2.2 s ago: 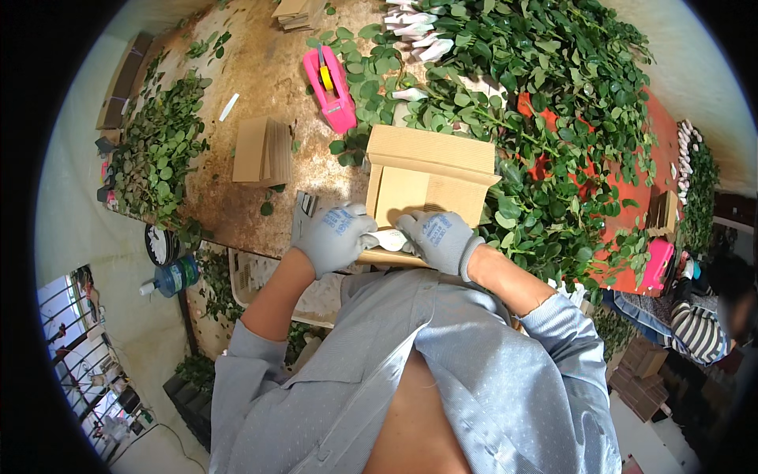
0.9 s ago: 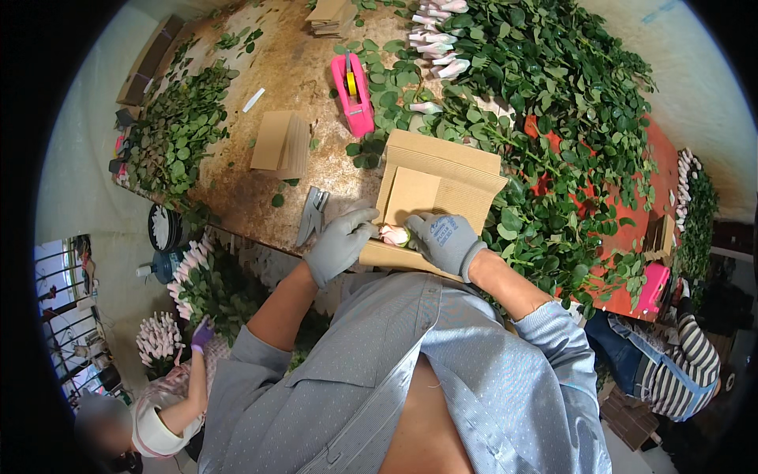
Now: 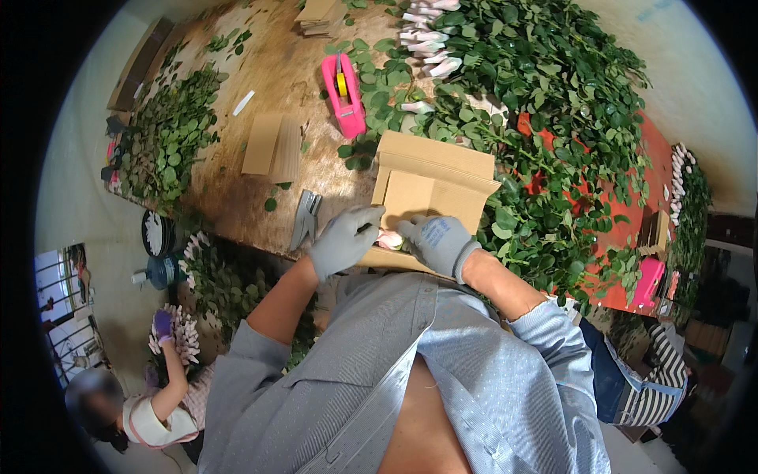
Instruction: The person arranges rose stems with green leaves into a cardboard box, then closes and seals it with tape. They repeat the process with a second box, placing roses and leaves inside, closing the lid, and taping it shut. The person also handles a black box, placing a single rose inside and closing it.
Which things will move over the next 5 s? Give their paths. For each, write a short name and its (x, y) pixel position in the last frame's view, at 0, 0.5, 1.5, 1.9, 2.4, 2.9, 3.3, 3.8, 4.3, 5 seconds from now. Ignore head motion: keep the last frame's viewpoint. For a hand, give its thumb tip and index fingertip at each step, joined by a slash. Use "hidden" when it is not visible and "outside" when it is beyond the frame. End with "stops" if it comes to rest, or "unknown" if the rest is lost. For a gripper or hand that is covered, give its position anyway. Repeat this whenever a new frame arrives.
pink rose with leafy stem: (393, 241) (397, 239) (406, 246) (413, 246) (412, 243) (399, 241) stops
pink rose with leafy stem: (429, 108) (429, 108) (446, 84) (433, 206) (417, 213) (403, 224) (399, 222) stops
white mesh bud sleeve: (416, 107) (416, 107) (399, 63) (389, 187) (397, 207) (393, 223) (390, 222) (358, 216) (326, 210) (326, 210)
left hand: (375, 232)/(379, 213) (395, 257)/(401, 246) (392, 252)/(397, 247) (397, 258)/(405, 241) (396, 258)/(404, 242) (388, 242)/(394, 226) (372, 223)/(371, 219) (374, 246)/(379, 226) (386, 256)/(399, 236) (387, 253)/(399, 235)
right hand: (413, 243)/(398, 226) (414, 245)/(402, 227) (498, 110)/(496, 102) (504, 236)/(501, 224) (444, 235)/(441, 212) (421, 229)/(418, 219) (419, 225)/(418, 213) (413, 226)/(409, 211) (400, 205)/(406, 188) (378, 217)/(394, 186)

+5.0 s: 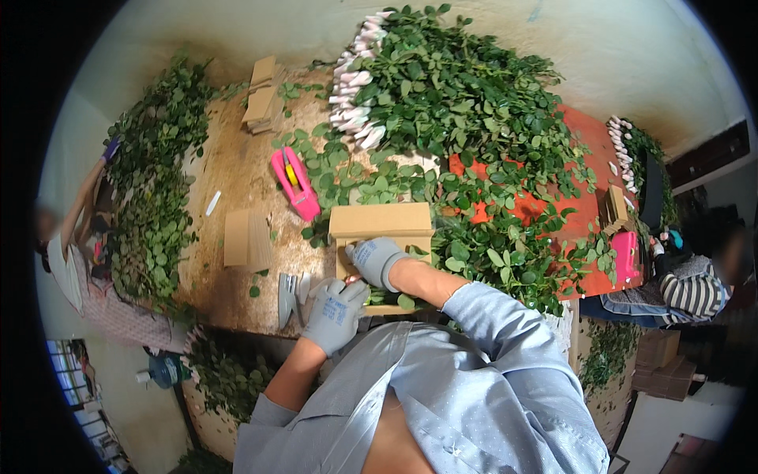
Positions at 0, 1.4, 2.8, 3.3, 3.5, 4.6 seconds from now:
pink rose with leafy stem: hidden hidden hidden (394, 66) (390, 72) (368, 262)
white mesh bud sleeve: hidden hidden hidden hidden (347, 72) (348, 262)
left hand: (360, 311)/(367, 294) (359, 310)/(366, 295) (361, 317)/(365, 301) (351, 337)/(361, 317) (352, 337)/(361, 319) (361, 312)/(368, 296)
right hand: (346, 283)/(354, 254) (373, 268)/(365, 254) (414, 126)/(416, 123) (412, 70)/(410, 66) (414, 79)/(415, 76) (439, 267)/(433, 251)

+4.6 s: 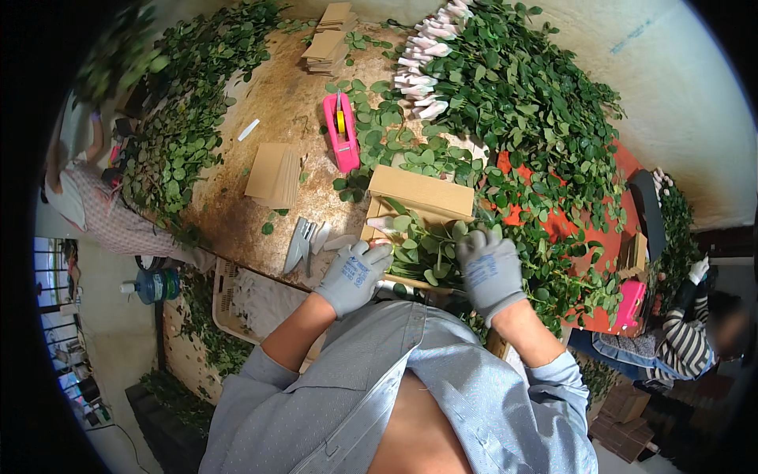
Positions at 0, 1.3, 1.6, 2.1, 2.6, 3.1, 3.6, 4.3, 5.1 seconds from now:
pink rose with leafy stem: (403, 229) (391, 231) (385, 230) stops
pair of pink roses with leafy stems: hidden hidden hidden hidden hidden (447, 84) (443, 126) (447, 136) (448, 134)
white mesh bud sleeve: (380, 223) (379, 230) (339, 211) hidden hidden hidden hidden hidden hidden
left hand: (377, 277)/(389, 263) (361, 228)/(362, 227) (324, 220)/(320, 210) (373, 277)/(387, 252) (370, 274)/(385, 256) (360, 290)/(374, 266) (364, 285)/(377, 262) (374, 279)/(380, 255) (372, 276)/(384, 256)
right hand: (469, 255)/(468, 237) (401, 230)/(398, 221) (396, 232)/(396, 228) (393, 238)/(388, 227) (463, 134)/(462, 126) (465, 94)/(464, 91) (463, 135)/(463, 135) (458, 165)/(458, 151) (480, 148)/(478, 148)

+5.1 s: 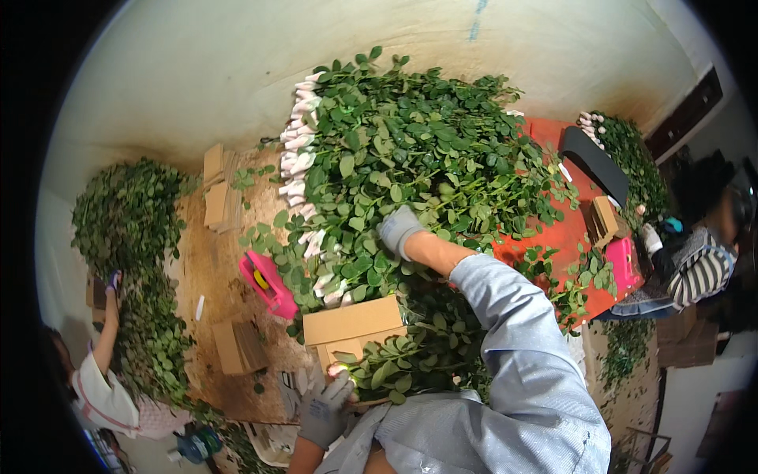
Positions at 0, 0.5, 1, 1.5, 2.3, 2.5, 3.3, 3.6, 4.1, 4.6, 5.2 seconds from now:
pair of pink roses with leafy stems: (355, 238) (311, 243) (367, 347) (347, 348) (339, 347) (338, 349) (335, 350) (335, 350) (338, 357) stops
white mesh bud sleeve: (313, 242) (259, 246) (346, 339) (340, 340) (292, 351) (299, 352) stops
left hand: (351, 404)/(352, 385) (356, 406)/(351, 383) (359, 401)/(354, 379) (357, 399)/(355, 378) (285, 368)/(279, 363) (330, 395)/(323, 381) (362, 407)/(360, 392) (364, 407)/(363, 390) (358, 403)/(359, 385) (361, 403)/(357, 384) (359, 396)/(351, 376)
right hand: (391, 234)/(390, 233) (435, 237)/(423, 225) (450, 332)/(448, 321) (361, 346)/(356, 335) (359, 346)/(351, 335) (360, 347)/(353, 336) (365, 373)/(359, 364) (369, 377)/(355, 369) (358, 359)/(356, 353) (365, 363)/(356, 357) (352, 353)/(345, 344)

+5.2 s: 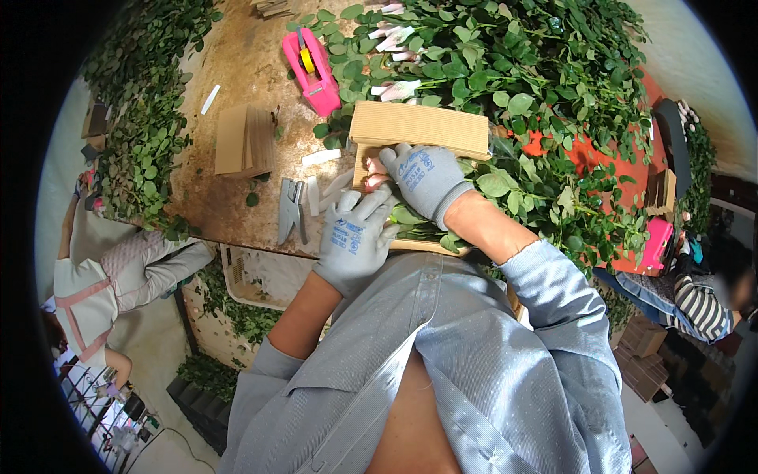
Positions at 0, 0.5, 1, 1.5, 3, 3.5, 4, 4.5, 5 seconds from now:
pink rose with leafy stem: hidden hidden hidden (455, 88) (458, 89) outside (422, 173) (397, 158) (390, 152)
white mesh bud sleeve: hidden hidden hidden hidden (404, 64) outside (375, 165) (382, 153) (376, 148)
left hand: (391, 230)/(391, 200) (392, 224)/(390, 194) (390, 228)/(389, 189) (391, 227)/(389, 190) (393, 228)/(392, 191) (393, 225)/(395, 188) (399, 218)/(396, 187) (391, 220)/(390, 191) (371, 187)/(382, 163)
right hand: (398, 172)/(394, 159) (393, 178)/(383, 162) (454, 78)/(452, 62) (484, 101)/(493, 100) (484, 106)/(484, 108) (570, 36)/(566, 21) (523, 188)/(514, 168) (430, 177)/(430, 160) (408, 163)/(409, 152)

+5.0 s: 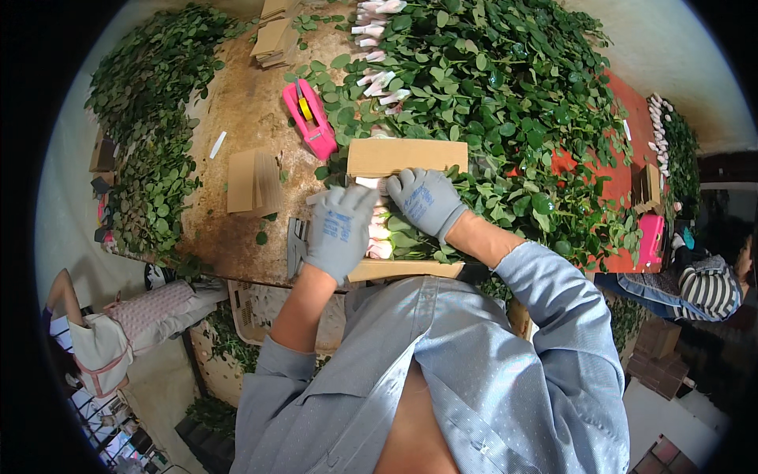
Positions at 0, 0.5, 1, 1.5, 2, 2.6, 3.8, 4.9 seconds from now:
white mesh bud sleeve: (371, 184) (376, 186) (333, 196) (331, 206) (331, 206) (340, 203) hidden hidden
left hand: (369, 217)/(377, 195) (355, 195)/(356, 189) (321, 210)/(316, 204) (381, 239)/(384, 231) (381, 238)/(387, 224) (332, 238)/(323, 208) (344, 253)/(330, 231) (261, 213)/(238, 199)
right hand: (400, 195)/(400, 185) (404, 190)/(401, 181) (406, 191)/(392, 176) (405, 204)/(391, 178) (405, 203)/(391, 177) (394, 223)/(383, 195) (407, 230)/(404, 207) (409, 247)/(404, 227)

